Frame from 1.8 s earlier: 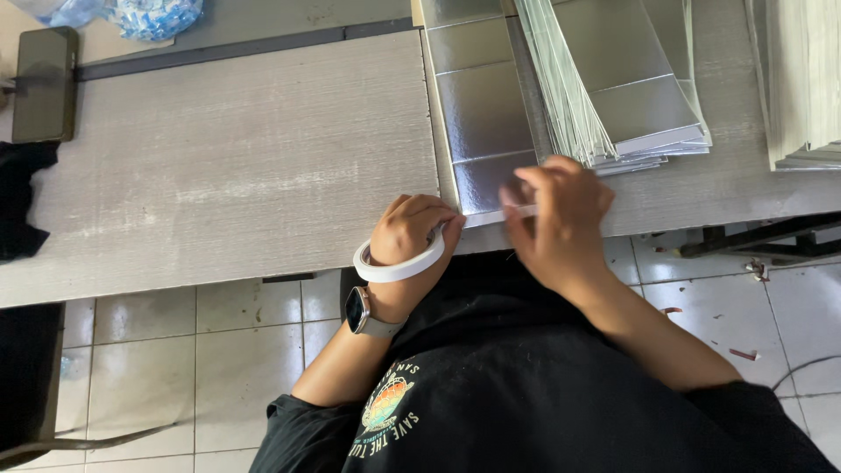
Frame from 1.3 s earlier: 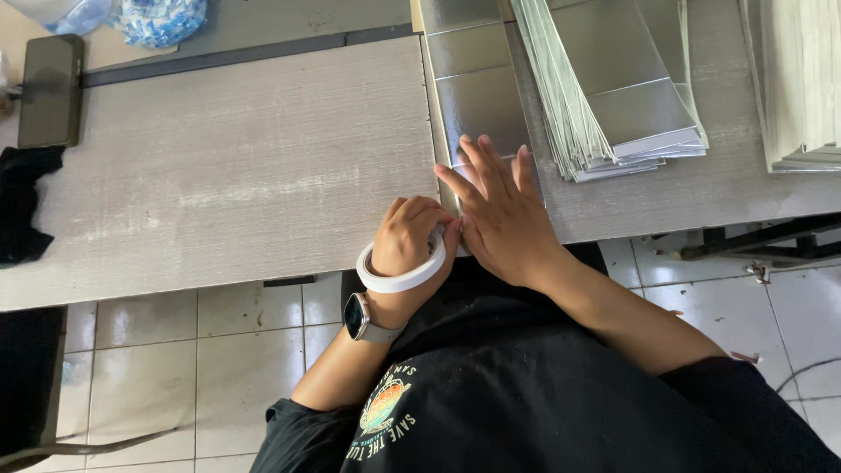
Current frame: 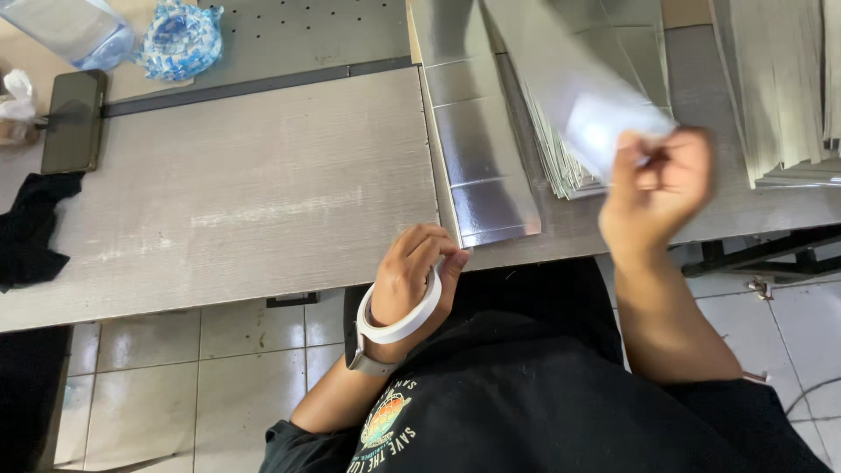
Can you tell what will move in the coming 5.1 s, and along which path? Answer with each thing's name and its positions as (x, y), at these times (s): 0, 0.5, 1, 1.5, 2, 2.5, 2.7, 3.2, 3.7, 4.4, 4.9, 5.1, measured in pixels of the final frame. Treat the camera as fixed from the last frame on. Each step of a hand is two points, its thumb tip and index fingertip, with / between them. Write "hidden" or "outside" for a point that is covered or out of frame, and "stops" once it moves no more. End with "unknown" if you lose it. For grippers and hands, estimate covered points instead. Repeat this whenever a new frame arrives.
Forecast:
white tape roll: (399, 307) (403, 300) (418, 299) (410, 274) (390, 274) (394, 272) (395, 273) (395, 274) (397, 275) (399, 274) (402, 300) (369, 333)
silver foil card sheet: (578, 79) (608, 70) stops
left hand: (461, 250)/(455, 259) (472, 257)/(465, 244) (494, 268)/(491, 248) (483, 277)/(463, 216) (460, 240)/(452, 240) (458, 237)/(451, 240) (458, 237)/(452, 241) (455, 237)/(449, 243) (455, 238)/(449, 243) (455, 236)/(449, 242) (451, 247)/(446, 252) (427, 252)/(422, 260)
right hand: (633, 141)/(650, 149) (648, 191)/(624, 153) (497, 254)/(509, 252) (533, 222)/(538, 230) (530, 212)/(548, 226) (527, 219)/(544, 231) (527, 219)/(541, 230) (527, 219)/(541, 229) (527, 219)/(541, 229) (474, 229)/(451, 184) (463, 230)/(431, 187) (470, 232)/(430, 185)

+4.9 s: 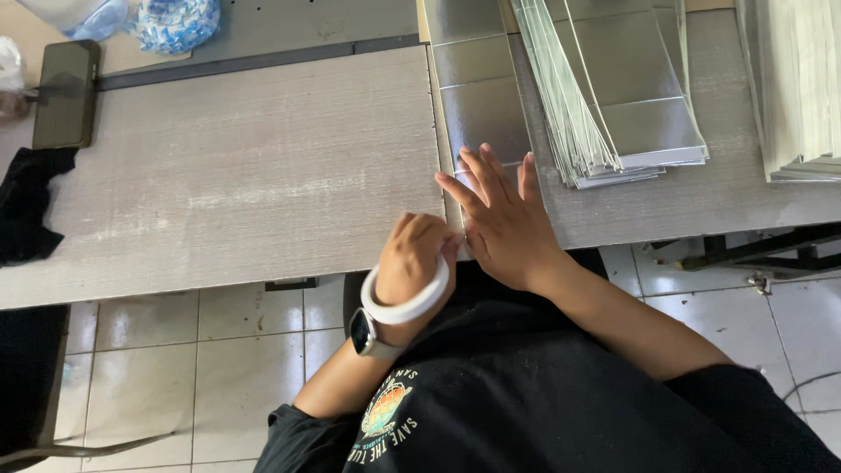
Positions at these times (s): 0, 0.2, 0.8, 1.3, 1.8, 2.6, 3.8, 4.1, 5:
white tape roll: (405, 289) (372, 322) (411, 301) (414, 297) (415, 279) (430, 293) (402, 256) stops
silver foil card sheet: (485, 117) (482, 113) (485, 92) (642, 48) stops
left hand: (456, 235)/(452, 241) (435, 241)/(429, 249) (482, 255)/(472, 258) (484, 261)/(473, 255) (482, 238)/(467, 222) (518, 274)/(505, 246) (465, 227)/(460, 230) stops
right hand: (469, 219)/(438, 173) (475, 221)/(437, 172) (526, 199)/(516, 174) (678, 131)/(651, 130) (544, 235)/(542, 205) (522, 244)/(531, 241) (536, 209)/(554, 221) (535, 209)/(553, 221) (549, 210)/(564, 213)

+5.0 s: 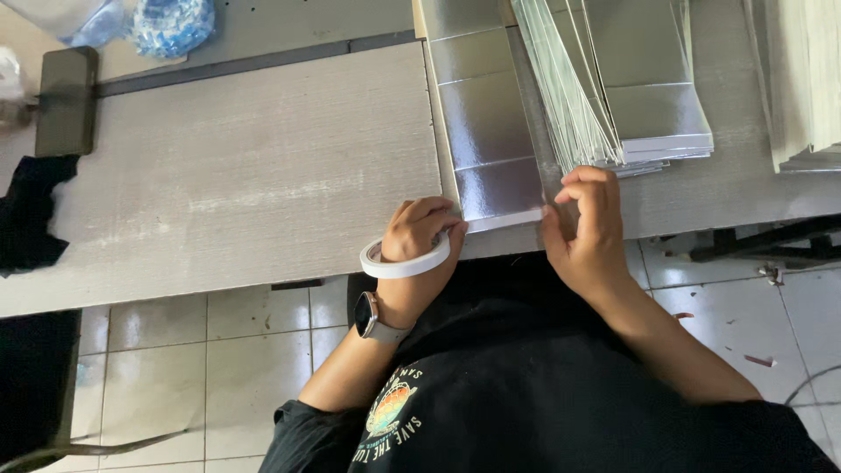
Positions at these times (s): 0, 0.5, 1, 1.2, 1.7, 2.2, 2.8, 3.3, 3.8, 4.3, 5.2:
white tape roll: (405, 255) (405, 258) (407, 294) (401, 289) (374, 322) (380, 284) (409, 273) (414, 283) (423, 266) (390, 264) (393, 264)
silver foil card sheet: (486, 114) (480, 113) (473, 116) (472, 118) (471, 116) (470, 116) (666, 31) (631, 49) stops
left hand: (461, 223)/(457, 225) (460, 229)/(456, 226) (460, 237)/(453, 251) (452, 233)/(440, 247) (437, 239)/(433, 257) (453, 223)/(425, 202) (474, 239)/(458, 198) (499, 249)/(480, 209) (511, 277)/(491, 202) (457, 225)/(452, 225) (455, 223)/(448, 226)
right hand: (548, 205)/(563, 207) (466, 216)/(431, 173) (468, 230)/(427, 182) (467, 226)/(432, 181) (473, 228)/(435, 177) (492, 234)/(487, 207) (661, 113)/(659, 127) (546, 203)/(547, 192) (526, 214)/(529, 215) (531, 206)/(546, 213) (531, 208)/(544, 215)

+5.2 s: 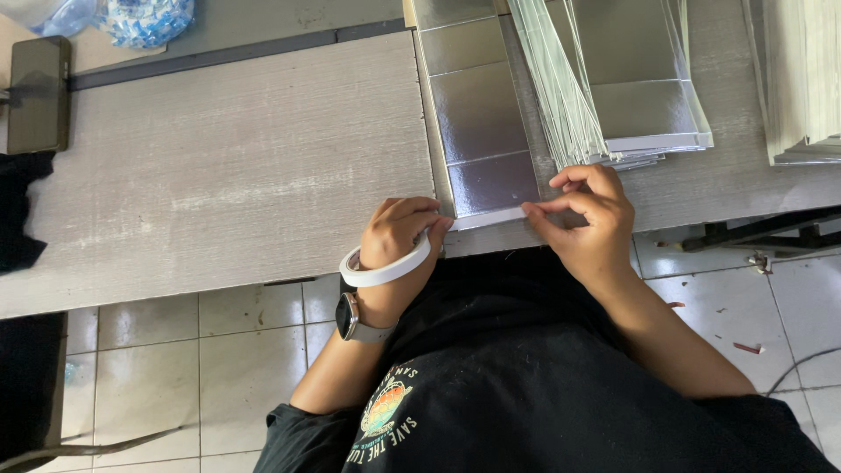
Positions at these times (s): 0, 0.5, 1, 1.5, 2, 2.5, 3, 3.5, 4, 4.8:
white tape roll: (385, 261) (387, 265) (389, 271) (356, 320) (380, 299) (393, 293) (411, 299) (416, 289) (395, 256) (392, 257)
silver foil card sheet: (480, 108) (480, 108) (474, 108) (472, 106) (473, 109) (725, 37) (618, 43) stops
left hand: (449, 219)/(442, 222) (449, 220)/(442, 224) (451, 222)/(442, 225) (416, 231)/(414, 241) (450, 235)/(440, 243) (458, 239)/(454, 248) (498, 263)/(486, 246) (507, 276)/(501, 246) (476, 242)/(454, 203) (455, 220)/(451, 220)
right hand: (525, 203)/(539, 210) (530, 194)/(545, 181) (467, 214)/(436, 164) (468, 213)/(432, 161) (475, 232)/(474, 194) (721, 123)/(726, 120) (558, 210)/(554, 203) (519, 261)/(530, 264) (543, 205)/(558, 217) (530, 199)/(548, 210)

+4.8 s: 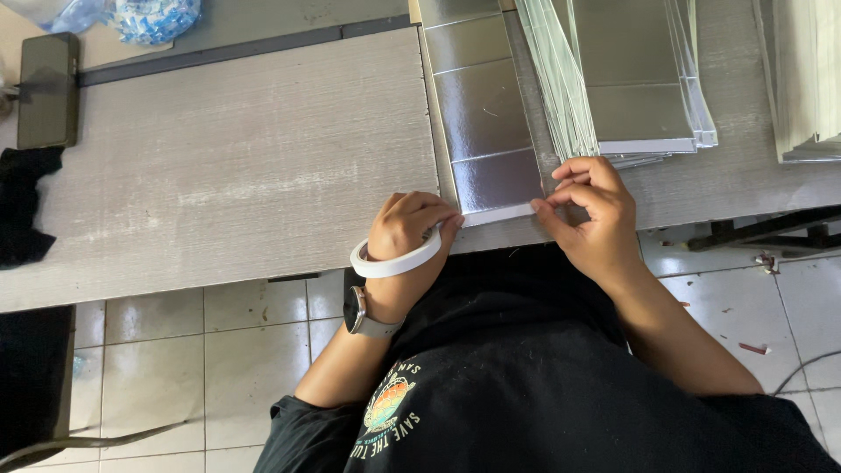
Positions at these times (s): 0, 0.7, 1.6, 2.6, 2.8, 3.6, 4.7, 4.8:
white tape roll: (396, 254) (399, 257) (346, 311) (407, 290) (410, 290) (418, 287) (397, 259) (397, 258)
silver foil card sheet: (482, 105) (482, 105) (478, 105) (671, 21) (629, 28) stops
left hand: (459, 217)/(455, 217) (460, 216)/(452, 217) (398, 224)/(396, 234) (473, 238)/(470, 242) (487, 248)/(472, 239) (505, 258)/(498, 234) (462, 215)/(456, 223) (462, 215)/(456, 222)
right hand: (534, 197)/(552, 208) (509, 210)/(510, 180) (469, 212)/(441, 169) (695, 100)/(687, 90) (663, 146)/(630, 125) (512, 246)/(521, 244) (532, 198)/(546, 205) (533, 198)/(545, 205)

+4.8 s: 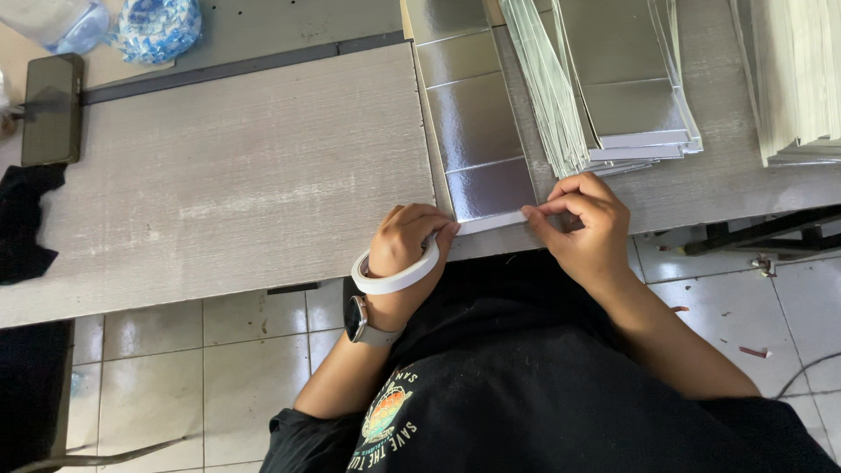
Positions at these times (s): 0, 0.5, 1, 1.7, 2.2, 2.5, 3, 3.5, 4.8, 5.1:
white tape roll: (394, 267) (397, 268) (399, 269) (402, 285) (363, 311) (381, 303) (393, 300) (414, 299) (387, 271) (389, 272)
silver foil card sheet: (474, 117) (474, 117) (474, 117) (470, 117) (474, 119) (469, 81) (647, 35) (626, 44) stops
left hand: (457, 223)/(451, 231) (455, 224)/(448, 232) (457, 226)/(450, 229) (447, 235)/(444, 238) (416, 235)/(417, 239) (443, 236)/(441, 240) (464, 248)/(455, 239) (501, 264)/(494, 237) (447, 228)/(443, 228) (446, 226)/(441, 228)
right hand: (526, 206)/(538, 212) (526, 210)/(542, 216) (497, 210)/(497, 177) (463, 224)/(419, 186) (475, 247)/(466, 189) (527, 170)/(530, 168) (668, 107)/(657, 113) (496, 245)/(501, 227) (522, 207)/(538, 214) (522, 207)/(538, 215)

